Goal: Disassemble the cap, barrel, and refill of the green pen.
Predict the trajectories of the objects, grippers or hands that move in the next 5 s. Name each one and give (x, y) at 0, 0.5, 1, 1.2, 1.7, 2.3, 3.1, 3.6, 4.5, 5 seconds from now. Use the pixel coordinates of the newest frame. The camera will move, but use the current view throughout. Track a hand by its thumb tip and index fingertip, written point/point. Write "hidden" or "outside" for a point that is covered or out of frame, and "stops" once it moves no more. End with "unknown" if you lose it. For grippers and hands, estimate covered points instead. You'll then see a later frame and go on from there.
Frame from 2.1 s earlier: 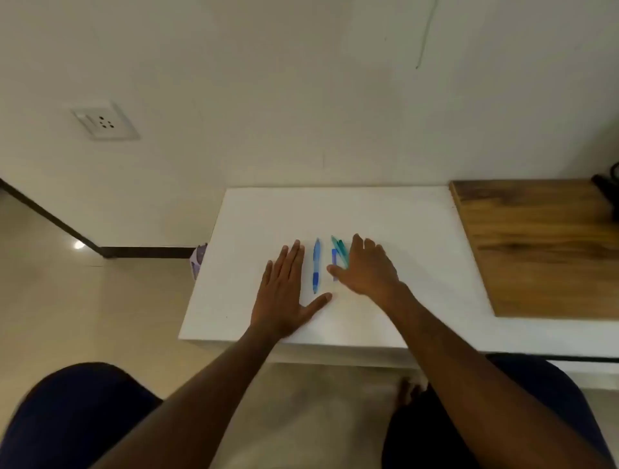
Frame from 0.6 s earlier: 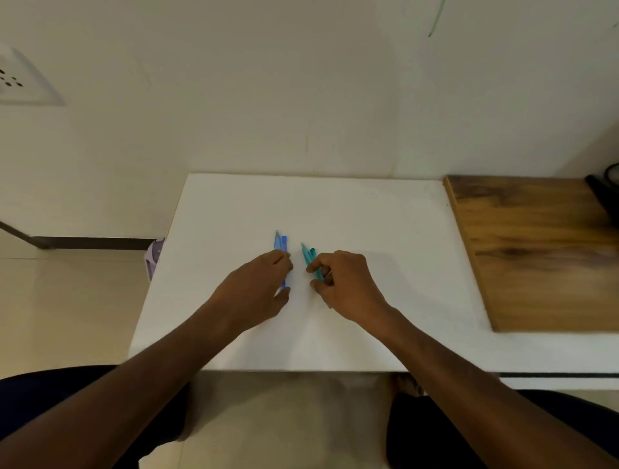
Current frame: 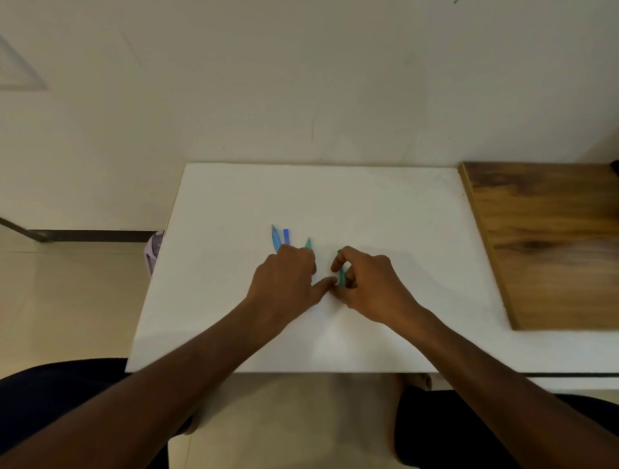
green mechanical pencil: (309, 247) (306, 276) (328, 286) (325, 285) (344, 262) (331, 282) (344, 294) (334, 289) (346, 312) (346, 312)
green lead refill tube: (342, 274) (359, 292) (359, 292) (359, 292) (359, 292) (359, 292) (359, 292) (359, 292) (359, 292) (389, 277)
light green pencil cap: (309, 241) (310, 241) (339, 241) (337, 243) (349, 245) hidden hidden (380, 262) stops
tiny pencil eraser: hidden hidden hidden hidden hidden (343, 246) (357, 252) (370, 256) (391, 261) hidden
dark green refill tube cap: (334, 253) (346, 259) (346, 259) (346, 259) (346, 259) (346, 259) (346, 259) (346, 259) (346, 259) (369, 252)
left hand: (337, 279)/(309, 269) (316, 264)/(293, 258) (328, 275)/(319, 277) (326, 272)/(317, 277) (347, 252)/(349, 271) (335, 244)/(349, 249) (351, 249)/(354, 257) (333, 244)/(332, 250) (361, 274)/(335, 270) (367, 267)/(350, 264)
right hand: (328, 286)/(336, 270) (332, 297)/(352, 273) (343, 240)/(342, 247) (339, 242)/(338, 243) (355, 241)/(348, 242) (375, 252)/(393, 263) (362, 247)/(358, 253) (392, 257)/(401, 261) (375, 227)/(385, 238) (375, 240)/(372, 245)

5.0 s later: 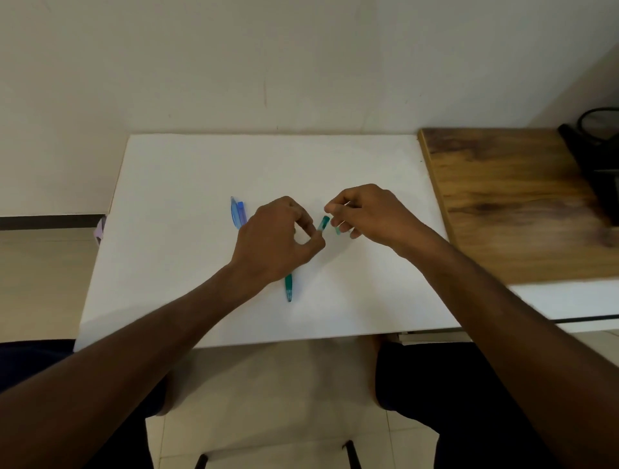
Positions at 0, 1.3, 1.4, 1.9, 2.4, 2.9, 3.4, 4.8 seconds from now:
green lead refill tube: (320, 230) (292, 239) (294, 240) (294, 253) (294, 264) (297, 251) (289, 236) (284, 231)
dark green refill tube cap: (326, 219) (331, 251) stops
left hand: (325, 235)/(309, 233) (302, 224)/(302, 224) (305, 224)/(305, 223) (308, 233)/(309, 238) (314, 242)/(308, 243) (314, 230)/(313, 232) (300, 213)/(306, 215) (295, 206)/(296, 214)
right hand: (332, 207)/(330, 213) (321, 219)/(325, 225) (328, 193)/(312, 210) (330, 203)/(297, 220) (327, 206)/(292, 226) (338, 180)/(301, 208) (318, 195)/(314, 209) (309, 209)/(307, 208)

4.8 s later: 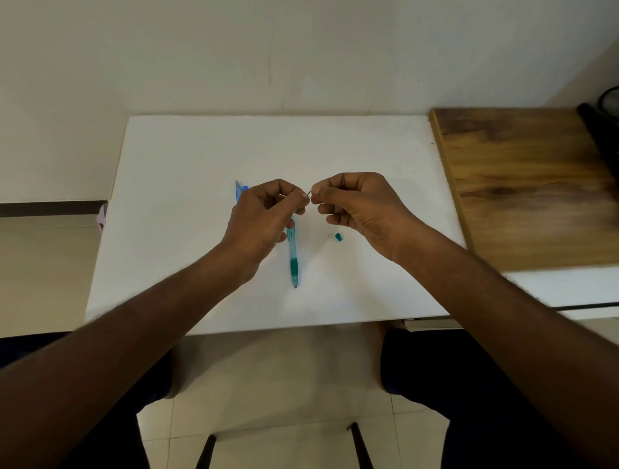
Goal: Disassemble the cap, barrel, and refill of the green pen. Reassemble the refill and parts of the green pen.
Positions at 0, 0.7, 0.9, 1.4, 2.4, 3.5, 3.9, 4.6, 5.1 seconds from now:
green mechanical pencil: (293, 250) (293, 250) (293, 250) (293, 250) (293, 250) (294, 243) (308, 214) (299, 213) (299, 215)
green lead refill tube: (293, 215) (293, 213) (295, 214) (295, 211) (326, 218) (330, 222) stops
thin pencil lead: (309, 192) (311, 188) (313, 190) (334, 172) (357, 157) (341, 175) (352, 156) (342, 161) (339, 163)
left hand: (302, 190)/(304, 198) (301, 192)/(305, 199) (302, 193)/(305, 199) (305, 190)/(306, 194) (327, 206)/(322, 190) (305, 229)/(286, 228) (319, 200)/(314, 180) (317, 195)/(317, 175) (318, 197)/(319, 177)
right hand: (317, 192)/(315, 192) (321, 189)/(319, 190) (320, 186)/(318, 191) (351, 163)/(350, 168) (379, 147)/(378, 150) (366, 158)/(363, 162) (371, 143)/(365, 149) (361, 145)/(354, 156) (355, 148)/(347, 157)

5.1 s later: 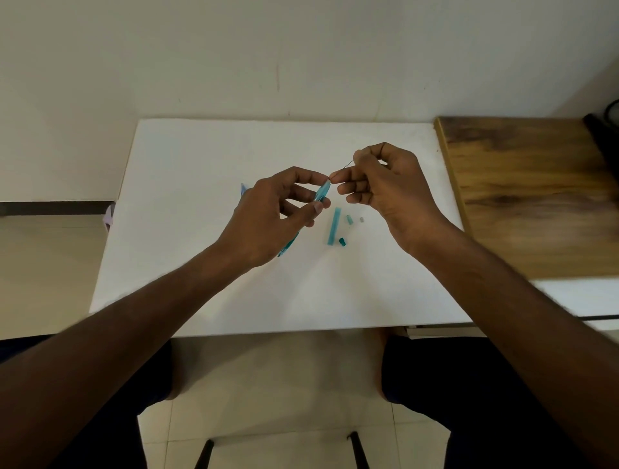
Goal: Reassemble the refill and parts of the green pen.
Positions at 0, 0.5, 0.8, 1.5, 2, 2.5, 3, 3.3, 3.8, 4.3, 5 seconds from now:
green mechanical pencil: (306, 217) (308, 219) (309, 219) (308, 219) (307, 215) (314, 196) (309, 203) (309, 203) (303, 192) (307, 194) (317, 196)
tiny pencil eraser: (362, 219) (362, 219) (362, 219) (348, 195) (335, 172) (332, 174) (335, 185) (334, 189) (314, 174) (317, 180) (328, 183)
thin pencil lead: (344, 167) (331, 179) hidden hidden hidden hidden hidden hidden hidden hidden hidden
left hand: (323, 201)/(324, 181) (325, 200)/(325, 182) (319, 195)/(319, 167) (321, 197)/(317, 180) (322, 194)/(321, 179) (320, 192)/(325, 178) (318, 198)/(329, 186) (317, 200)/(330, 188) (298, 190)/(314, 168) (303, 194)/(317, 174) (313, 197)/(319, 190)
right hand: (361, 153)/(352, 162) (338, 174)/(334, 180) (367, 187)/(368, 190) (362, 187)/(357, 187) (342, 177)/(344, 167) (339, 176)/(349, 167) (338, 186)/(348, 173) (337, 194)/(352, 182) (348, 219)/(353, 214) (340, 215)/(354, 215) (339, 176)/(338, 170)

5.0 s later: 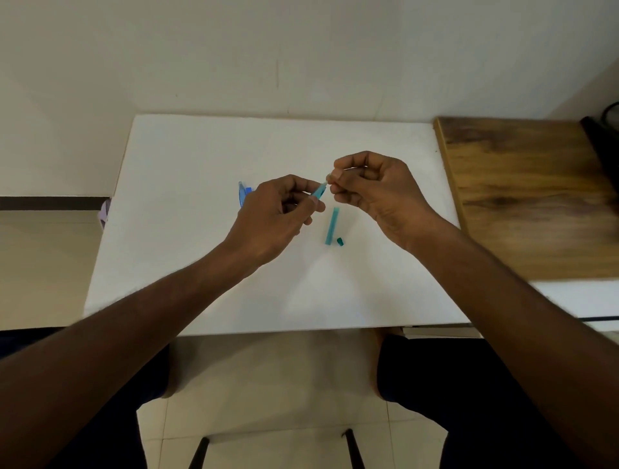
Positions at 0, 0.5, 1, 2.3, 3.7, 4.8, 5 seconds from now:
green mechanical pencil: (315, 196) (320, 199) (332, 198) (314, 221) (301, 238) stops
green lead refill tube: (332, 226) (332, 226) (332, 226) (332, 226) (332, 192) (331, 190) (328, 188)
dark green refill tube cap: (339, 242) (339, 242) (339, 242) hidden (348, 179) (345, 175) (343, 171)
left hand: (311, 196)/(317, 189) (319, 200)/(322, 193) (328, 200)/(331, 191) (320, 200)/(307, 192) (318, 193)/(319, 202) stops
right hand: (337, 176)/(337, 170) (334, 185)/(336, 178) (344, 186)/(345, 180) (333, 246)/(346, 235) (352, 182)/(354, 176) (351, 175)/(350, 172) (351, 173)/(350, 168)

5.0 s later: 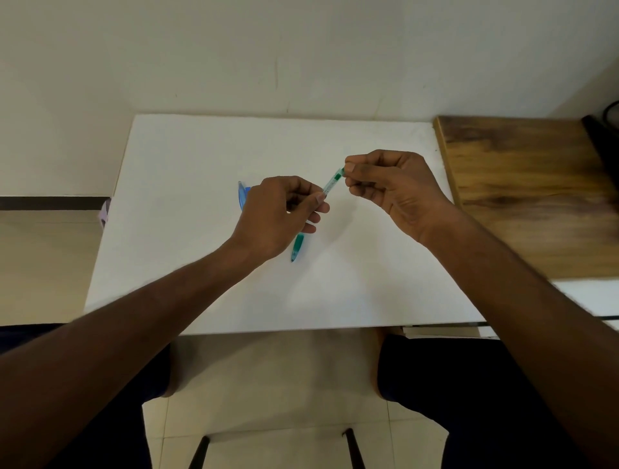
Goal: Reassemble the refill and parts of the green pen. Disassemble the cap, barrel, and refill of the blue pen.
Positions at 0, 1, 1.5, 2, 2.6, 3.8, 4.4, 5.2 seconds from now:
green mechanical pencil: (300, 238) (300, 238) (300, 238) (300, 238) (300, 238) (337, 219) (339, 237) (339, 237)
green lead refill tube: (328, 188) (329, 191) (350, 215) (342, 196) (342, 196) (342, 196) hidden hidden
dark green refill tube cap: (342, 171) (333, 168) (345, 197) (341, 194) hidden hidden hidden hidden
blue mechanical pencil: (242, 195) (242, 195) (242, 195) (215, 210) (201, 222) (221, 213) (254, 206) (314, 232)
left hand: (316, 194)/(319, 198) (325, 196)/(325, 203) (264, 208)/(247, 194) (268, 225)/(245, 183) (259, 215)/(240, 199) (273, 202)/(268, 190) (290, 193)/(289, 173) (290, 202)/(290, 201)
right hand: (350, 173)/(349, 168) (337, 187)/(334, 167) (347, 204)/(353, 202) (275, 231)/(277, 219) (291, 214)/(295, 213) (347, 224)/(337, 226) (287, 198)/(287, 199) (317, 231)/(315, 218)

